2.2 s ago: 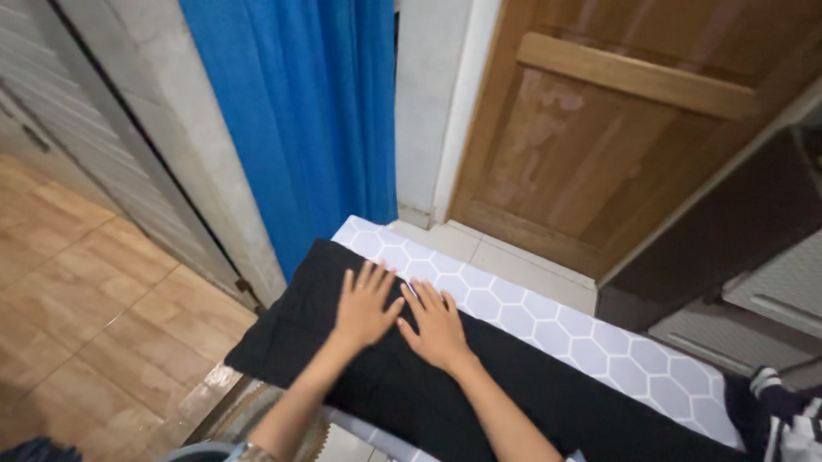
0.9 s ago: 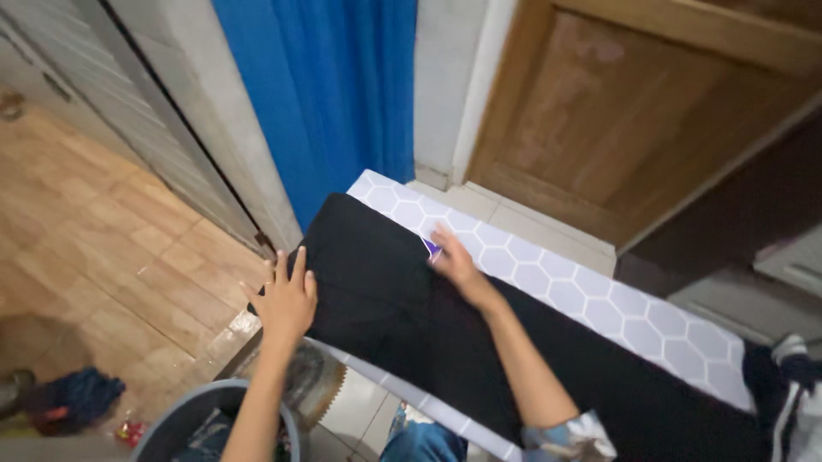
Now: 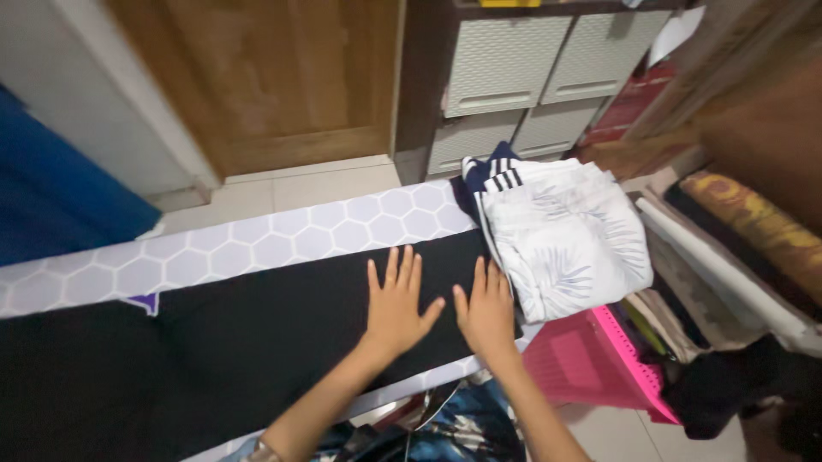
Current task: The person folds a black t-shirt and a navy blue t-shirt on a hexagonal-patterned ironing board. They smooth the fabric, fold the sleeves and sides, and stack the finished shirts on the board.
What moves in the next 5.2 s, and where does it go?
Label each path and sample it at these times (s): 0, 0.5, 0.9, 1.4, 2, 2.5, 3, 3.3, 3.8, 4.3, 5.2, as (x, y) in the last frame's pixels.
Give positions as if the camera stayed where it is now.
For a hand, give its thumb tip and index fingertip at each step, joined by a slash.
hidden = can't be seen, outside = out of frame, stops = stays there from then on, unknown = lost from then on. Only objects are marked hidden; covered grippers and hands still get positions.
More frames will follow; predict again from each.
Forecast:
black Lakers t-shirt: (218, 353) (225, 355) (183, 367) (188, 361) (189, 364) (186, 373) (153, 380) (194, 348) (292, 293) (251, 320) (238, 317)
left hand: (440, 304)/(415, 257) (448, 362)/(445, 312) (334, 309)/(306, 269) (352, 333)/(323, 274) (339, 327)/(332, 289) (359, 340)/(330, 311) (342, 298)/(336, 309) (373, 253)/(367, 263) (252, 233)/(303, 233) (144, 301)/(182, 298) (255, 292)/(227, 261)
right hand: (456, 290)/(483, 259) (455, 301)/(455, 280) (351, 348)/(359, 292) (356, 280)/(378, 239) (388, 350)/(403, 298) (407, 315)/(411, 286) (322, 381)/(318, 345) (366, 404)/(357, 377) (290, 362)/(298, 313) (290, 373)/(286, 350) (237, 307)/(242, 261)

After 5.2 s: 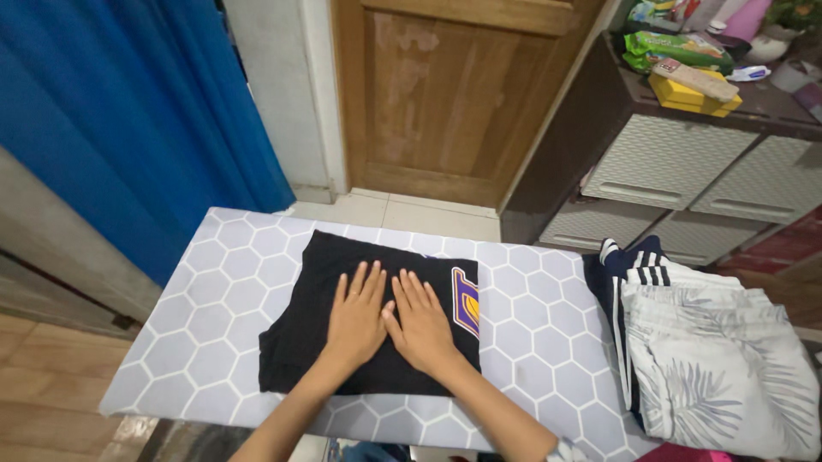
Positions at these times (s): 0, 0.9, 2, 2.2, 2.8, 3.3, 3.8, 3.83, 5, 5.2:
black Lakers t-shirt: (383, 314) (383, 314) (454, 324) (461, 323) (543, 311) (696, 349) (703, 322) stops
left hand: (394, 305)/(383, 270) (357, 359)/(332, 324) (350, 253)/(401, 252) (387, 264)/(412, 264) (508, 291)/(508, 296) (681, 334)/(645, 290) (567, 330)/(560, 280) (554, 334)/(549, 286) outside outside
right hand: (382, 312)/(396, 275) (443, 377)/(469, 332) (512, 402)/(500, 357) (519, 359)/(546, 319) (629, 318)/(610, 270) (782, 412)/(788, 376) (751, 393)/(771, 356) (712, 389)/(722, 357) (203, 421)/(172, 366) (188, 408)/(156, 359)

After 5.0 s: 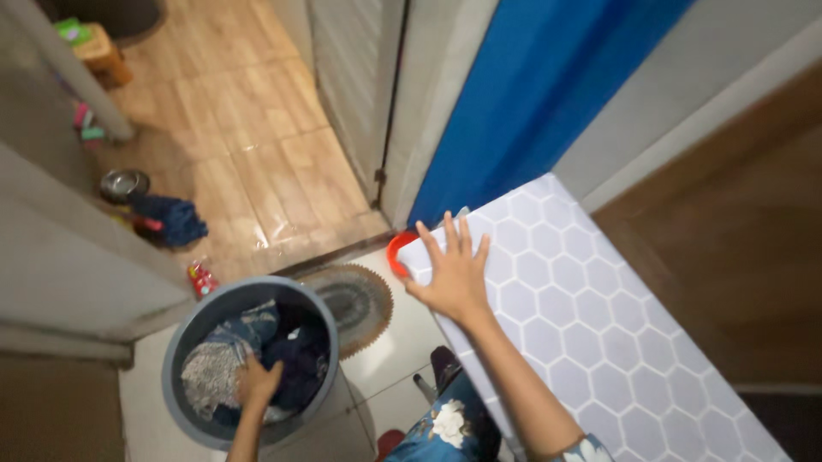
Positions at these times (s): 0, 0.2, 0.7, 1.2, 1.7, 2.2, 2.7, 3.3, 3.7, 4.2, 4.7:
navy blue t-shirt: (298, 362) (298, 362) (298, 362) (298, 362) (278, 336) (235, 296) (322, 272) (554, 294) (539, 274) (531, 273) (576, 290)
left hand: (286, 358)/(248, 346) (264, 383)/(216, 388) (256, 359)/(199, 399) (330, 359)/(319, 364) (268, 349)/(262, 340) (187, 252)/(183, 246) (369, 173)/(351, 142) (579, 398)/(612, 359) (609, 369)/(606, 351) (589, 337)/(584, 344) (654, 284)/(643, 295)
right hand: (405, 284)/(420, 225) (409, 267)/(420, 212) (431, 280)/(442, 222) (430, 278)/(438, 222) (421, 265)/(436, 217) (413, 265)/(426, 219) (437, 252)/(436, 219) (799, 399)/(761, 369) (663, 421)/(655, 413) (771, 401)/(755, 388) (643, 420)/(622, 383)

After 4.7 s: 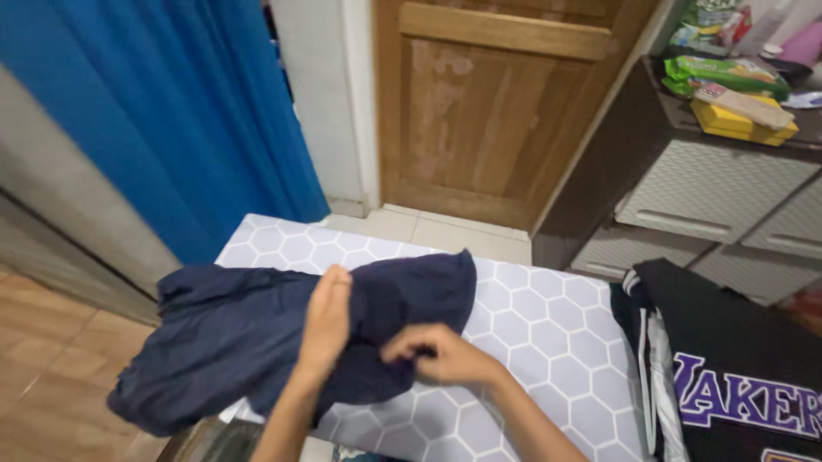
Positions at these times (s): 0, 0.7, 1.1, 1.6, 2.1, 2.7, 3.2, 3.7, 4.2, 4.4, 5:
navy blue t-shirt: (289, 334) (378, 304) (458, 328) (442, 323) (467, 336) (468, 314) (443, 383) (436, 384) (415, 369) (404, 384) (397, 338)
left hand: (346, 281)/(352, 291) (426, 398)/(413, 391) (456, 349)/(434, 344) (423, 323)/(369, 260) (452, 376)/(458, 358) (328, 320)/(343, 317) (348, 324)/(342, 332) (337, 259)/(337, 281) (342, 263)/(358, 274) (350, 304)/(339, 295) (307, 260)/(298, 243)
right hand: (423, 369)/(391, 358) (417, 277)/(404, 254) (470, 173)/(467, 146) (426, 334)/(419, 302) (410, 343)/(407, 325) (704, 236)/(696, 229) (527, 302)/(544, 270) (493, 435)/(467, 402) outside (451, 394)/(441, 354) (537, 267)/(544, 260)

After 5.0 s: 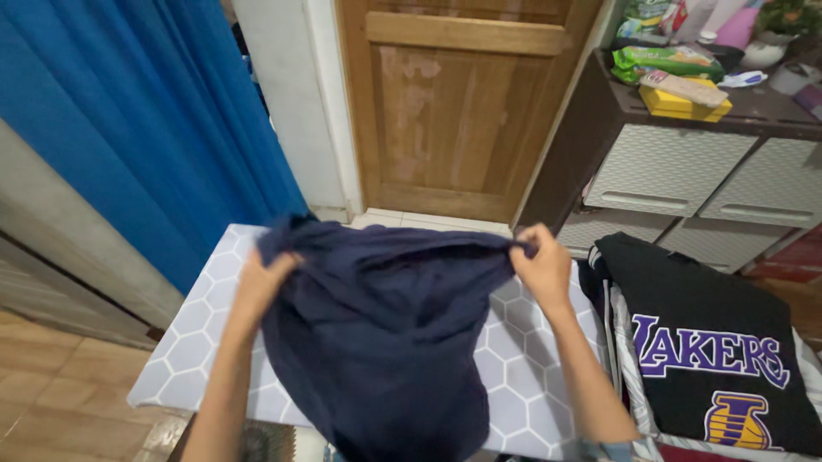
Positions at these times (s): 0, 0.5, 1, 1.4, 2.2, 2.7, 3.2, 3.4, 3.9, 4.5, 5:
navy blue t-shirt: (385, 327) (395, 318) (408, 305) (440, 324) (377, 341) (369, 351) (366, 352) (353, 320) (349, 328) (349, 296) (354, 301)
left hand: (294, 259)/(284, 244) (322, 311)/(336, 305) (457, 328)/(448, 305) (496, 407)/(496, 384) (369, 350)/(351, 286) (247, 334)/(234, 307) (354, 370)/(358, 336) (314, 235)/(301, 200) (415, 418)/(410, 360) (359, 338)/(348, 307) (363, 350)/(344, 315)
right hand: (513, 250)/(519, 243) (412, 382)/(413, 361) (369, 318)/(358, 315) (374, 303)/(362, 297) (390, 293)/(406, 294) (464, 252)/(469, 258) (492, 332)/(484, 315) (476, 241)/(477, 214) (472, 363)/(470, 348) (454, 279)/(459, 261) (426, 341)/(445, 274)

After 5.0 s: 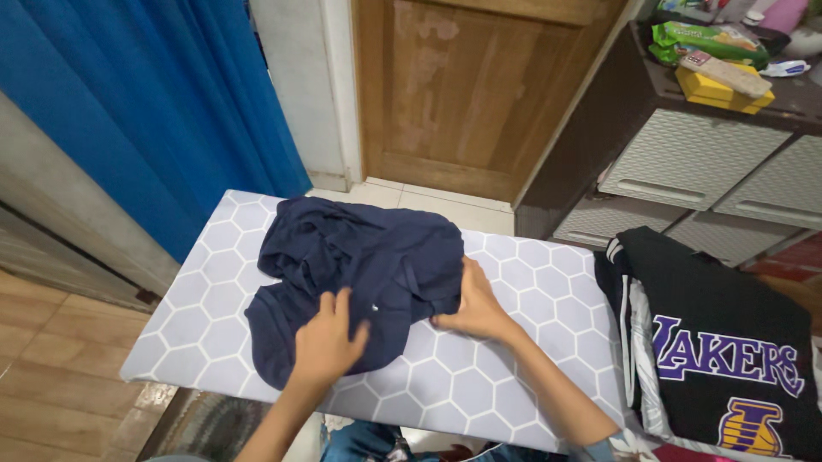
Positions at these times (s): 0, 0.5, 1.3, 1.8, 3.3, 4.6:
navy blue t-shirt: (357, 276) (365, 254) (410, 162) (389, 52) (364, 266) (391, 144)
left hand: (366, 327)/(346, 290) (287, 227)/(278, 195) (229, 70)/(249, 72) (134, 8)/outside (205, 242)/(217, 241) (127, 96)/(116, 61)
right hand: (430, 321)/(454, 253) (496, 210)/(502, 197) (666, 84)/(644, 80) (605, 106)/(636, 40) (501, 293)/(509, 275) (638, 114)/(614, 107)

